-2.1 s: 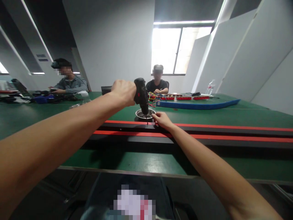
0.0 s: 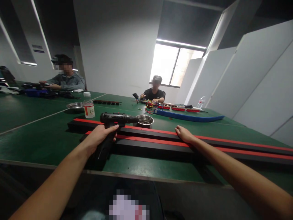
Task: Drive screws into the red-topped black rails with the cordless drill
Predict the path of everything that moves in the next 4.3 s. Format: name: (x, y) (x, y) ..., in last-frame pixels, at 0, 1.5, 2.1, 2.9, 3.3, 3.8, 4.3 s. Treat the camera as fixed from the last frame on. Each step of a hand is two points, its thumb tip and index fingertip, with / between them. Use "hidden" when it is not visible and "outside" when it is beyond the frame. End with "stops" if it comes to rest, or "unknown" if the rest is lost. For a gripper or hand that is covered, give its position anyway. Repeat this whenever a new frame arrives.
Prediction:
long red-topped black rail: (188, 138) (163, 135) stops
left hand: (121, 127)/(118, 132) (121, 122)/(121, 125) (121, 122)/(121, 126) (120, 124)/(120, 127) (121, 125)/(120, 128) stops
right hand: (175, 130)/(176, 133) (141, 125)/(141, 124) (141, 122)/(143, 123) (153, 117)/(152, 121) stops

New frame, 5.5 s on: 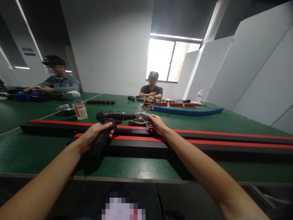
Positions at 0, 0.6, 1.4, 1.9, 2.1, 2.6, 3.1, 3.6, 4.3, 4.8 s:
black cordless drill: (107, 122) (107, 122) (107, 122) (106, 121) (106, 119) (107, 107) (132, 97) (137, 96) (136, 95) (134, 97)
left hand: (113, 125)/(113, 131) (114, 125)/(113, 131) (113, 125)/(113, 130) (113, 125)/(112, 129) (113, 122)/(111, 127) (109, 118)/(106, 116) (131, 106)/(127, 95) (130, 103)/(128, 97) (127, 105)/(127, 94) (129, 107)/(126, 98)
right hand: (146, 113)/(148, 119) (145, 113)/(148, 119) (146, 113)/(148, 119) (145, 114)/(148, 120) (145, 115)/(148, 121) (145, 118)/(146, 122) stops

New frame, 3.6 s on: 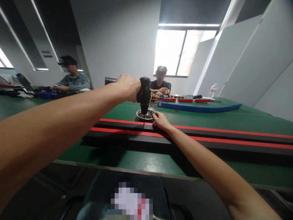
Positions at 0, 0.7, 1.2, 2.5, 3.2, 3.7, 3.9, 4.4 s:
black cordless drill: (144, 92) (143, 91) (141, 93) (117, 114) stops
long red-topped black rail: (168, 129) (168, 129) (168, 129) (150, 128) (147, 128) stops
left hand: (137, 99)/(135, 93) (135, 101)/(135, 91) (137, 103)/(133, 94) (121, 114)/(122, 118) stops
right hand: (152, 115)/(153, 119) (153, 116)/(153, 119) (153, 115)/(153, 118) (155, 119)/(155, 122) (148, 115)/(150, 115) (144, 120)/(142, 119) (144, 120)/(142, 119) (144, 115)/(146, 115)

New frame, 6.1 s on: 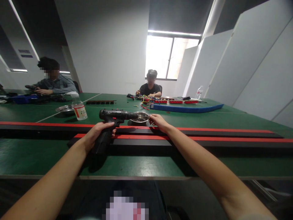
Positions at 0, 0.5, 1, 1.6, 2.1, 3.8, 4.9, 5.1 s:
black cordless drill: (109, 120) (109, 120) (109, 120) (98, 114) (129, 97) (100, 111) (111, 119) (110, 120)
long red-topped black rail: (140, 130) (140, 130) (140, 130) (140, 130) (140, 130) (140, 131) (119, 130) (118, 130)
left hand: (116, 125)/(116, 128) (116, 125)/(115, 128) (116, 125)/(115, 128) (103, 123)/(99, 124) (124, 104)/(122, 95) (107, 120)/(107, 113) (112, 116)/(116, 118) (113, 119)/(115, 121)
right hand: (147, 115)/(149, 120) (147, 115)/(149, 120) (147, 115)/(148, 120) (146, 116)/(149, 121) (148, 116)/(149, 121) (178, 123)/(179, 126) (150, 123)/(151, 124) (148, 121)/(149, 120)

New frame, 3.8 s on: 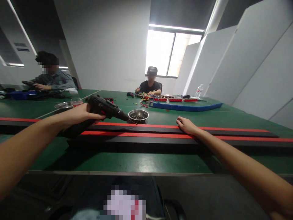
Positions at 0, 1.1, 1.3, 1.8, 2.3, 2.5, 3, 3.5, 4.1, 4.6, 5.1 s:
black cordless drill: (98, 108) (109, 116) (108, 117) (110, 117) (110, 118) stops
long red-topped black rail: (139, 128) (118, 127) stops
left hand: (105, 117)/(105, 110) (111, 114)/(115, 116) (112, 116)/(114, 119) (112, 116)/(115, 118) (113, 117)/(116, 119) (113, 116)/(116, 119) (115, 118)/(117, 122) (117, 120)/(119, 124) stops
right hand: (176, 121)/(177, 124) (149, 121)/(149, 122) (147, 119)/(148, 118) (137, 117)/(139, 115) (135, 119)/(137, 118) (136, 116)/(138, 117) (144, 113)/(144, 116) (148, 109)/(148, 114) (149, 108)/(152, 112) stops

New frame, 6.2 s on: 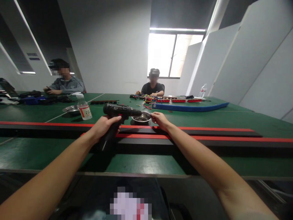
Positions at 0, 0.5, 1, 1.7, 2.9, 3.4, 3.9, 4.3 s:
black cordless drill: (114, 116) (116, 105) (120, 102) (139, 96) (126, 105) (110, 114) (93, 124) (113, 119)
long red-topped black rail: (121, 129) (121, 129) (121, 129) (121, 129) (121, 129) (121, 129) (115, 129) (105, 129)
left hand: (122, 118)/(121, 123) (121, 113)/(116, 115) (125, 108)/(119, 111) (132, 104)/(130, 95) (124, 117)/(122, 109) unknown
right hand: (149, 114)/(152, 118) (145, 119)/(147, 122) (145, 120)/(147, 123) (146, 119)/(147, 121) (171, 114)/(171, 116) (177, 122)/(177, 124) (164, 121)/(163, 123) (149, 122)/(149, 118)

